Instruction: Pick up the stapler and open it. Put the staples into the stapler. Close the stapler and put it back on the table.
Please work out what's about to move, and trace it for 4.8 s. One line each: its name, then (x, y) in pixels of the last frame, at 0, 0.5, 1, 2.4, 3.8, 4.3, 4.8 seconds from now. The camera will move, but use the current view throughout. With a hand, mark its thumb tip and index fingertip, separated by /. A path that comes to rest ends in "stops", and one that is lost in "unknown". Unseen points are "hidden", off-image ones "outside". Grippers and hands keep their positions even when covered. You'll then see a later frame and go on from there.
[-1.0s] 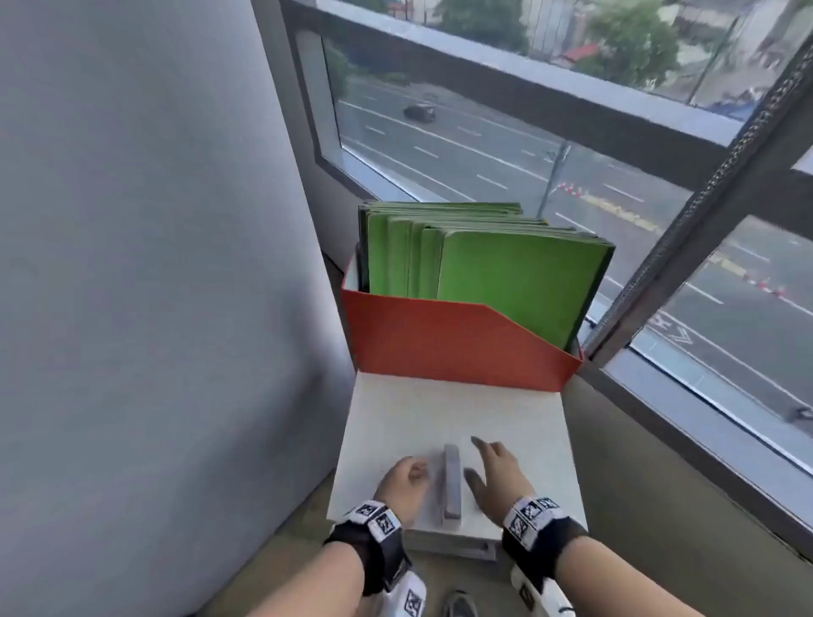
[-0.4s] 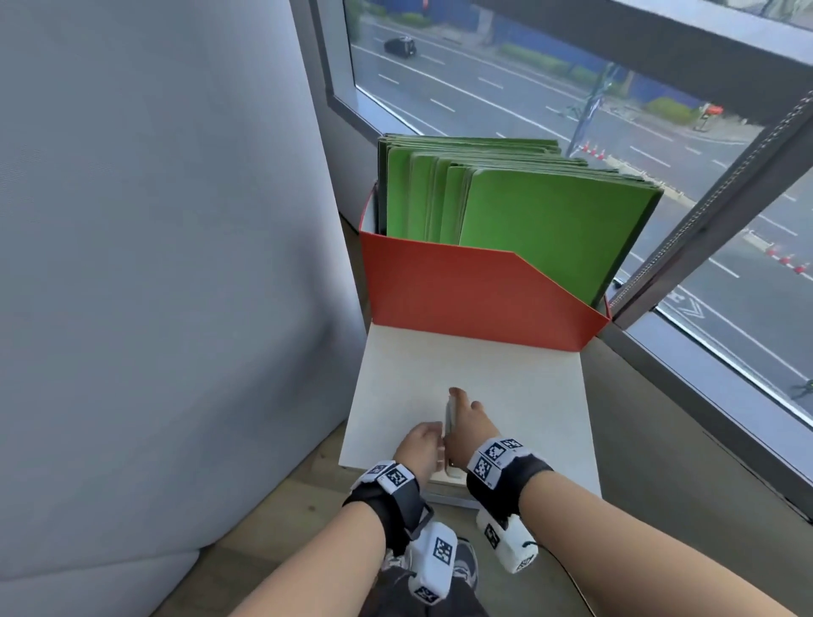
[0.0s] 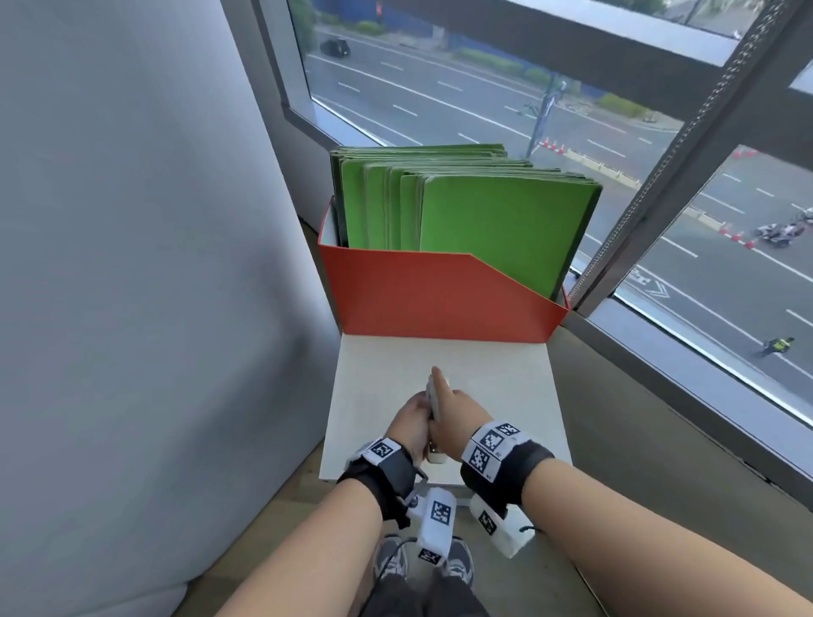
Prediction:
light grey stapler: (433, 415) (432, 412) (425, 394) (418, 393) (405, 400) (411, 422) (408, 411)
strip of staples: hidden (470, 446) (470, 446) (427, 389) hidden hidden hidden
left hand: (438, 392)/(449, 405) (425, 396)/(440, 404) (418, 384)/(441, 392) (417, 374)/(424, 377) (402, 381)/(410, 385) (406, 402)/(414, 408) (394, 363)/(417, 395)
right hand: (436, 417)/(433, 366) (444, 388)/(445, 378) (440, 322)/(460, 326) (438, 382)/(438, 378) (425, 393)/(418, 394) (417, 327)/(415, 339) (402, 354)/(401, 350)

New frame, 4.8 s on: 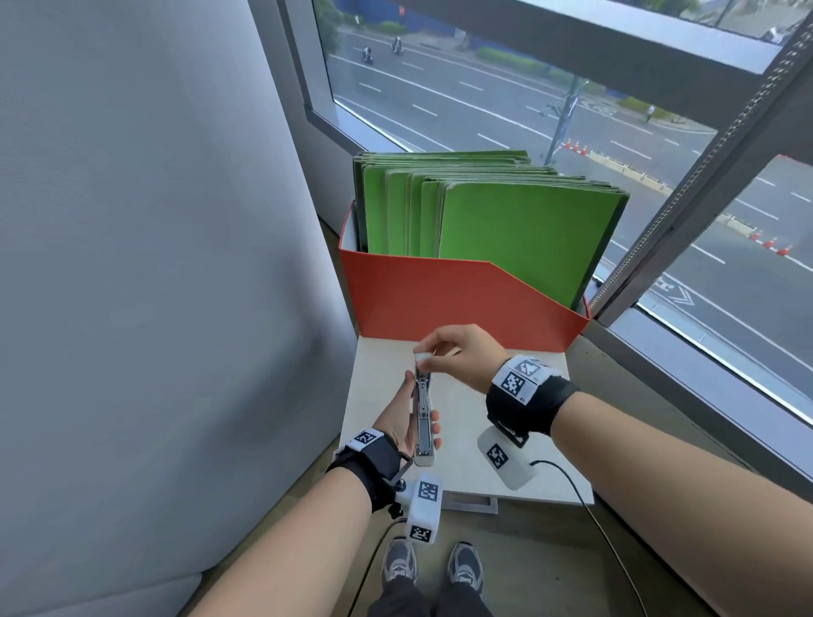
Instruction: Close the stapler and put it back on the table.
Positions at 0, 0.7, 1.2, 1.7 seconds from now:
light grey stapler: (423, 417) (430, 411) (430, 409) (395, 372)
left hand: (410, 368)/(433, 401) (442, 393)/(435, 384) (446, 390)/(437, 382) (400, 361)/(402, 374)
right hand: (419, 360)/(419, 357) (437, 420)/(448, 416) (434, 423)/(436, 414) (395, 384)/(395, 383)

